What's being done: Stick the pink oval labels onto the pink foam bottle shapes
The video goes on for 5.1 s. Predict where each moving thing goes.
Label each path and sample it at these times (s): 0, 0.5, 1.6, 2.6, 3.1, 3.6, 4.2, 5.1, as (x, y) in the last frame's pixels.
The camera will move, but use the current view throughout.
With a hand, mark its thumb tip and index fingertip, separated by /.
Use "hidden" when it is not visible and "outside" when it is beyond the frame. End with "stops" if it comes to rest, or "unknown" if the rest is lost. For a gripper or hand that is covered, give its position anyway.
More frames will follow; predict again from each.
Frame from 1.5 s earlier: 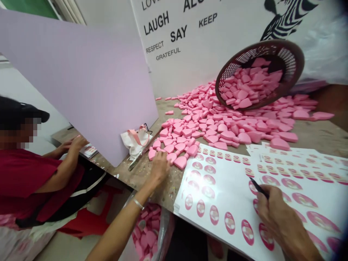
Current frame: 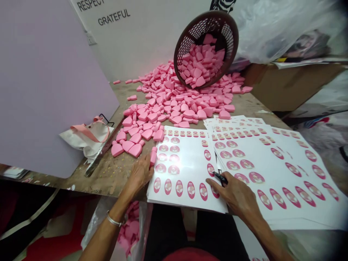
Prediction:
black tweezers: (220, 176) (222, 175) (265, 169) (294, 172) (256, 167) (208, 165) (210, 151) (210, 168)
pink foam bottle: (153, 157) (160, 167) (169, 152) (146, 166) (189, 172) (190, 173) (189, 170) (191, 170)
sheet of pink oval labels: (186, 168) (188, 167) (195, 161) (240, 164) (249, 164) (242, 160) stops
left hand: (151, 168)/(153, 159) (163, 176)/(158, 172) (176, 156)/(167, 150) (151, 165)/(148, 161) (194, 169)/(194, 170) (193, 170)/(192, 170) (192, 166)/(193, 166) (195, 166)/(195, 168)
right hand: (211, 178)/(220, 181) (217, 177)/(223, 183) (254, 167)/(253, 161) (282, 166)/(278, 167) (259, 165)/(255, 166) (208, 165)/(207, 164) (206, 150)/(210, 154) (204, 167)/(208, 168)

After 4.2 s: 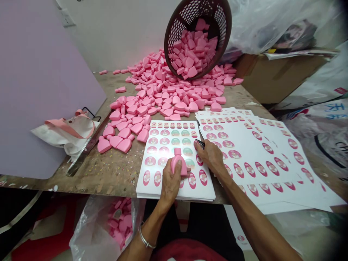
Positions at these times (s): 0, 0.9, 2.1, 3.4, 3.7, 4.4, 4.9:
black tweezers: (200, 144) (200, 160) (195, 162) (187, 162) (187, 162) (186, 163) (191, 158)
green rounded label: (189, 163) hidden (178, 166) (173, 169) (174, 169) (178, 167) (178, 168)
left hand: (181, 160)/(182, 159) (184, 159)/(185, 161) (164, 155)/(181, 156) unknown
right hand: (196, 142)/(200, 146) (194, 160)/(198, 160) (184, 160)/(183, 157) (184, 162)/(182, 160) (180, 164)/(184, 162) (186, 164)/(181, 163) (181, 160)/(180, 161)

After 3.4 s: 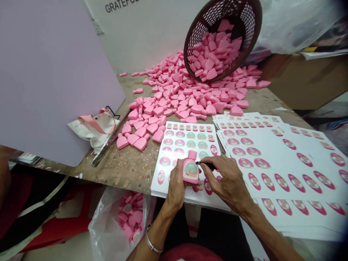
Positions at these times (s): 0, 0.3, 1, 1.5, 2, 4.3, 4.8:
pink foam bottle: hidden hidden (198, 169) (198, 171) (194, 173) (191, 166) (192, 167)
right hand: (203, 165)/(201, 162) (200, 167)/(204, 165) (205, 167)/(200, 165) (202, 162)/(199, 163) (200, 170)/(201, 171) (194, 166)/(199, 168) (196, 169)/(200, 167)

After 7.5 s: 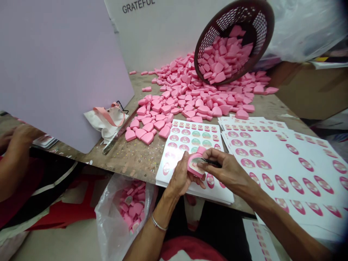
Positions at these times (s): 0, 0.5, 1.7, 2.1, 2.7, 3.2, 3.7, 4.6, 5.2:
black tweezers: (210, 162) (210, 163) (209, 163) (208, 164) (243, 155) (214, 158) (225, 160) (224, 159) (215, 156)
pink foam bottle: (197, 163) (197, 164) (196, 164) (194, 161) (188, 162) (197, 169) (162, 161) (141, 154) (141, 154)
pink foam bottle: hidden hidden hidden hidden hidden hidden hidden (165, 144) (174, 153)
green rounded label: (197, 164) (197, 165) (197, 164) (196, 162) (189, 163) (198, 169) (162, 162) (140, 153) (140, 153)
left hand: (189, 151)/(206, 160) (186, 150)/(205, 156) (185, 150)/(205, 157) (199, 167)/(202, 156) (192, 166)/(194, 160) (207, 174)/(205, 163) (155, 158)/(160, 161) (167, 142)/(164, 146) (178, 152)/(174, 152)
right hand: (197, 163)/(202, 163) (197, 164)/(201, 163) (197, 163)/(201, 163) (198, 164)/(202, 163) (227, 152)/(227, 141) (201, 155)/(200, 154) (214, 164)/(221, 151) (220, 157)/(223, 159) (215, 155)/(215, 155)

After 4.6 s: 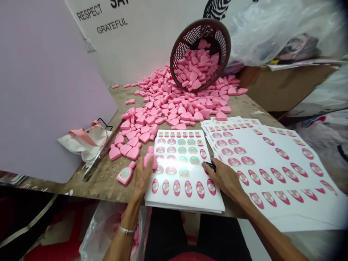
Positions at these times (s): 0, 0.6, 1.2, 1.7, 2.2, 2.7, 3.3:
black tweezers: (210, 165) (200, 164) (196, 170) (197, 171) (195, 171) (202, 170) (196, 173)
pink foam bottle: (150, 159) (159, 169) (175, 175) (175, 175) (175, 176) (173, 176) (176, 177)
green rounded label: (184, 172) (184, 172) (184, 172) (184, 172) (185, 175) (182, 175) (175, 180)
left hand: (152, 156)/(150, 161) (162, 168)/(160, 167) (179, 171)/(179, 172) (177, 170)/(177, 171) (178, 171)/(177, 171) (163, 167)/(177, 168) (163, 167)/(181, 166)
right hand: (205, 164)/(209, 165) (199, 164)/(200, 163) (191, 171)/(195, 172) (193, 170)/(194, 172) (191, 170)/(194, 170) (191, 170)/(191, 166) (184, 174)/(183, 169)

